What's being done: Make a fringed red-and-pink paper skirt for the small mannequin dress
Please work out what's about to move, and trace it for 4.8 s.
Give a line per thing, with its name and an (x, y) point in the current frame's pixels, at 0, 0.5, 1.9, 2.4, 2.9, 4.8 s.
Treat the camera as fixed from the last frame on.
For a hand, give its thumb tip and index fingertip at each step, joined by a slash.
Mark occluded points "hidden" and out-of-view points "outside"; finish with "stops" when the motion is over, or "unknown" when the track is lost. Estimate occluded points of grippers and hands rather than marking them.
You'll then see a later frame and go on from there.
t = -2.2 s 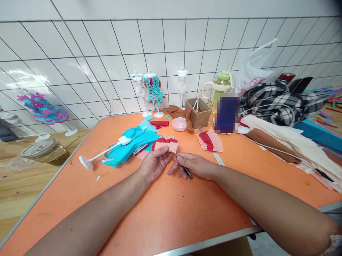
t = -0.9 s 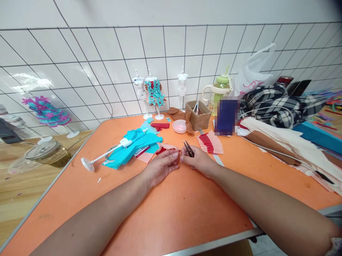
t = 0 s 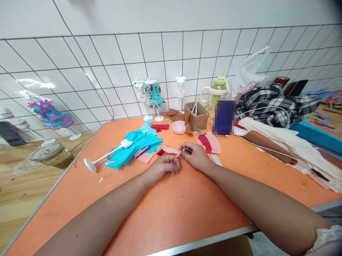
pink-and-red fringed paper strip: (170, 151) (170, 151) (164, 147) (162, 147) hidden (166, 149)
black thread snips: (186, 149) (187, 150) (188, 145) (179, 177) (177, 173) (177, 173)
left hand: (180, 168)/(179, 168) (176, 154)/(175, 155) (171, 149)/(169, 147) (169, 148)/(168, 146) unknown
right hand: (181, 152)/(180, 152) (184, 150)/(182, 145) (182, 146)/(183, 150) (170, 162)/(172, 167) stops

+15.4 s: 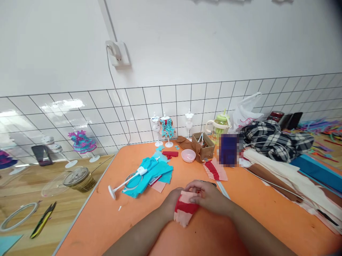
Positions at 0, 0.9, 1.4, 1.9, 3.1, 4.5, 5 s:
pink-and-red fringed paper strip: (186, 208) (213, 203) stops
black thread snips: (194, 190) (201, 183) (206, 181) stops
small white mannequin with turquoise bodice: (137, 174) (135, 166) (179, 170) (180, 182) (167, 199) (164, 197) (165, 196)
left hand: (192, 202)/(192, 198) (134, 169)/(134, 172) (179, 175)/(182, 180) (185, 186)/(186, 182) (180, 208)/(178, 185) (176, 198)/(178, 189) (175, 198)/(176, 185)
right hand: (191, 199)/(186, 193) (207, 177)/(203, 176) (204, 162)/(200, 147) (183, 165)/(181, 153) (185, 201)/(185, 194) (187, 198)/(188, 199) (202, 187)/(201, 188)

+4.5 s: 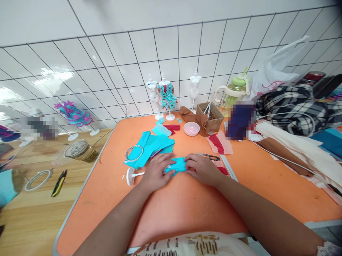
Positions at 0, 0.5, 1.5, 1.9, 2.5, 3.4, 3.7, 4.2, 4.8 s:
pink-and-red fringed paper strip: (219, 144) (219, 144) (219, 144) (219, 144) (219, 144) (211, 144) (202, 158) (193, 171) (193, 171)
black thread snips: (211, 157) (208, 157) (208, 155) (214, 157) (218, 152) (224, 159) (222, 155) (220, 150) (225, 143)
small white mannequin with turquoise bodice: (163, 169) (164, 169) (184, 163) (183, 164) (183, 163) (181, 169) stops
left hand: (175, 171)/(177, 162) (175, 171)/(176, 159) (181, 161)/(181, 157) (183, 167)/(180, 157) (183, 171)/(183, 163) (184, 173)/(184, 166) (184, 172)/(184, 166) (138, 150)/(138, 152) (131, 149)/(132, 152)
right hand: (187, 170)/(188, 171) (203, 161)/(202, 162) (208, 156)/(208, 155) (243, 150)/(241, 153) (221, 159)/(215, 154) (214, 145)/(214, 147) (205, 148)/(206, 151) (219, 149)/(222, 151) (224, 144)/(225, 146)

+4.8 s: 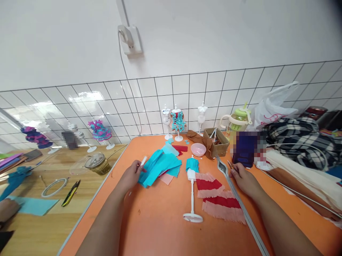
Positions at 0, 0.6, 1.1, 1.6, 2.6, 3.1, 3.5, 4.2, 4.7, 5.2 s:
black thread snips: (233, 169) hidden hidden (173, 160) (194, 179) (187, 186) (188, 166) hidden hidden hidden
white tape roll: (143, 164) (143, 165) (150, 168) (137, 160) (178, 164) (172, 155) (154, 146) (152, 147) (152, 148) (153, 150)
turquoise crepe paper sheets: (159, 166) (155, 163) (155, 161) (153, 164) (171, 161) stops
small red-and-white packet: hidden (160, 172) (161, 166) (166, 165) (166, 165) (166, 165) (166, 165) hidden hidden hidden
left hand: (144, 165)/(143, 168) (144, 170)/(144, 159) (153, 176)/(155, 167) (149, 167)/(146, 153) (182, 158)/(189, 159) (179, 155)/(179, 158) (166, 153)/(161, 144) (177, 162)/(169, 143) (178, 163)/(168, 140) (181, 164)/(167, 139)
right hand: (232, 170)/(233, 172) (169, 174)/(164, 175) (163, 173)/(165, 166) (170, 166)/(172, 162) (187, 166)/(180, 165) (184, 172)/(175, 170) (178, 168)/(177, 162) (182, 169)/(183, 177) stops

